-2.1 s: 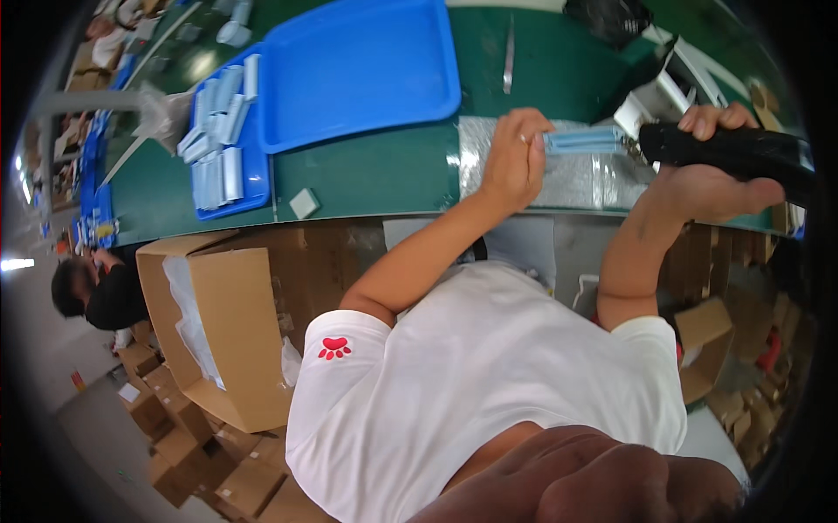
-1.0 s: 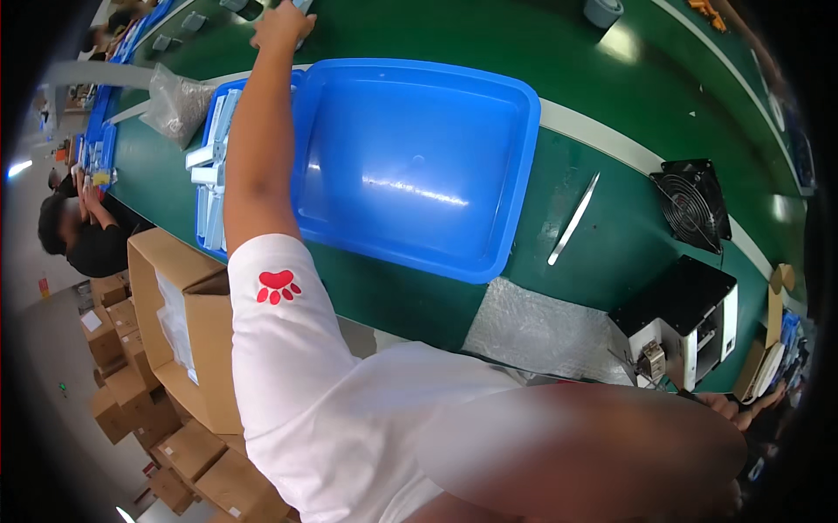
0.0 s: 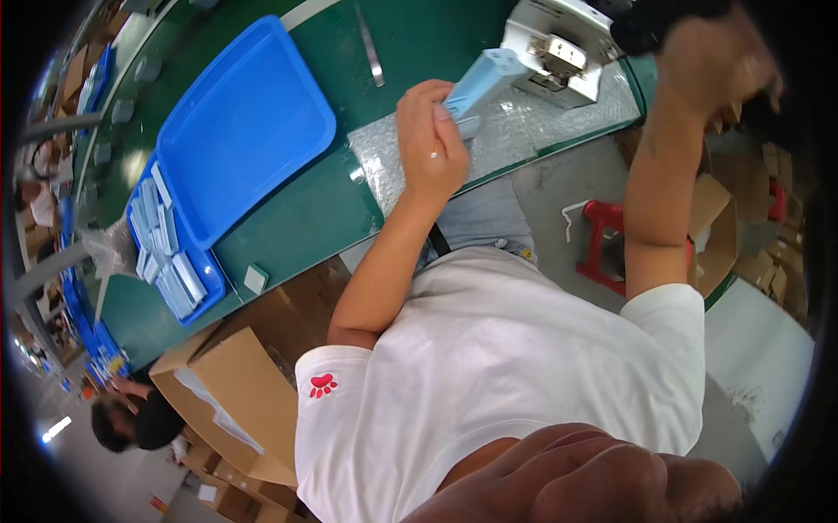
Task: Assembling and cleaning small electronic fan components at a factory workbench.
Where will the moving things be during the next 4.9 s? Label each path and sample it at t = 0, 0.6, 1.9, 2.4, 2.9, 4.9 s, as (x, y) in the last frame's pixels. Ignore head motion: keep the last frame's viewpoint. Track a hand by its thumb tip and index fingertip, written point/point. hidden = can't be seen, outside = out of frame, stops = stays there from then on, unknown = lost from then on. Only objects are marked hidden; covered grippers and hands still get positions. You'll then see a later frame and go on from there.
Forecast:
black electric screwdriver: (690, 49) (589, 16) hidden hidden (622, 60) hidden
light blue handheld fan body: (477, 89) (490, 95) (482, 100) (494, 101) (493, 105) (502, 98)

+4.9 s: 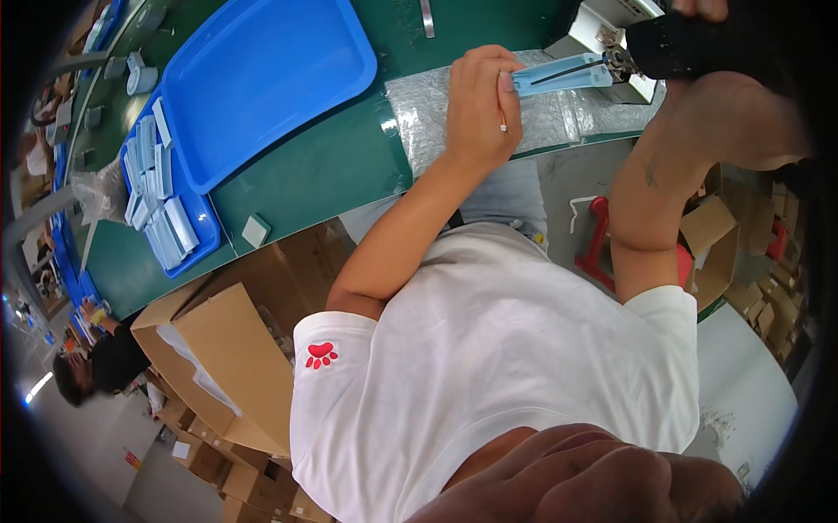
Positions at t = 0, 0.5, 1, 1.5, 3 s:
black electric screwdriver: hidden (699, 69) (752, 91) (746, 59) (709, 62)
light blue handheld fan body: (555, 76) (553, 80) (514, 50) hidden hidden
left hand: (508, 77)/(519, 70) (507, 79)/(518, 72) (459, 47)/(470, 40) outside (481, 94)/(493, 84)

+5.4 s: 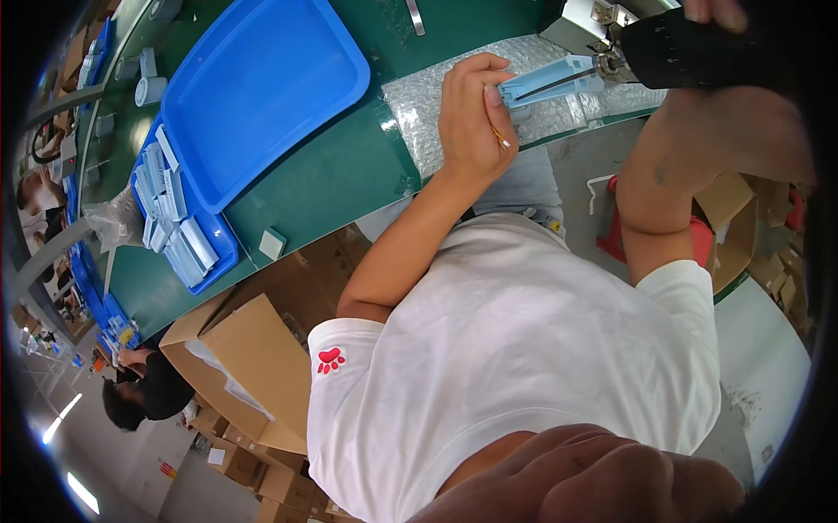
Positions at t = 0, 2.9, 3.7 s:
light blue handheld fan body: (540, 82) (551, 84) outside
left hand: (495, 86)/(505, 77) (501, 88)/(509, 76) outside

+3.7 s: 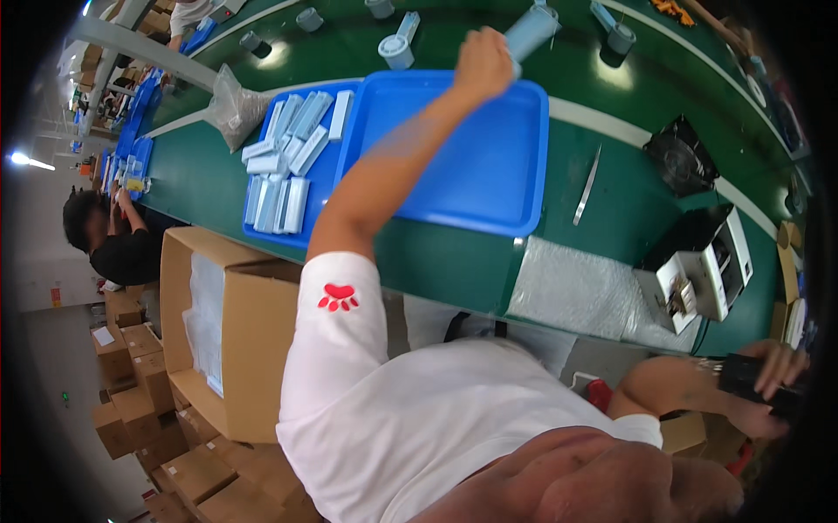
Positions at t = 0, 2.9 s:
left hand: (502, 46)/(499, 44) (583, 278)/(594, 277)

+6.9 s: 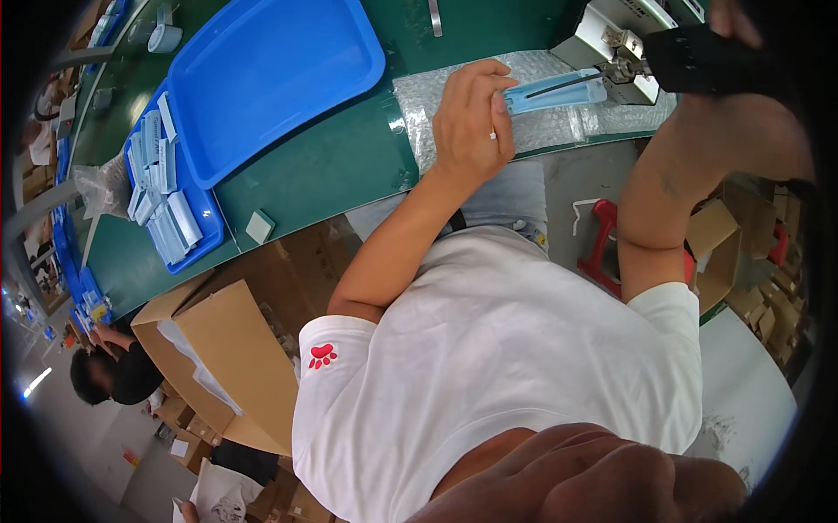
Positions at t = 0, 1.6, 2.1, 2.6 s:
black electric screwdriver: hidden (752, 113) (730, 107) hidden
light blue handheld fan body: hidden (95, 98) (160, 9) (452, 42)
left hand: (496, 92)/(508, 83) outside outside/(173, 9) (409, 49)/(420, 51)

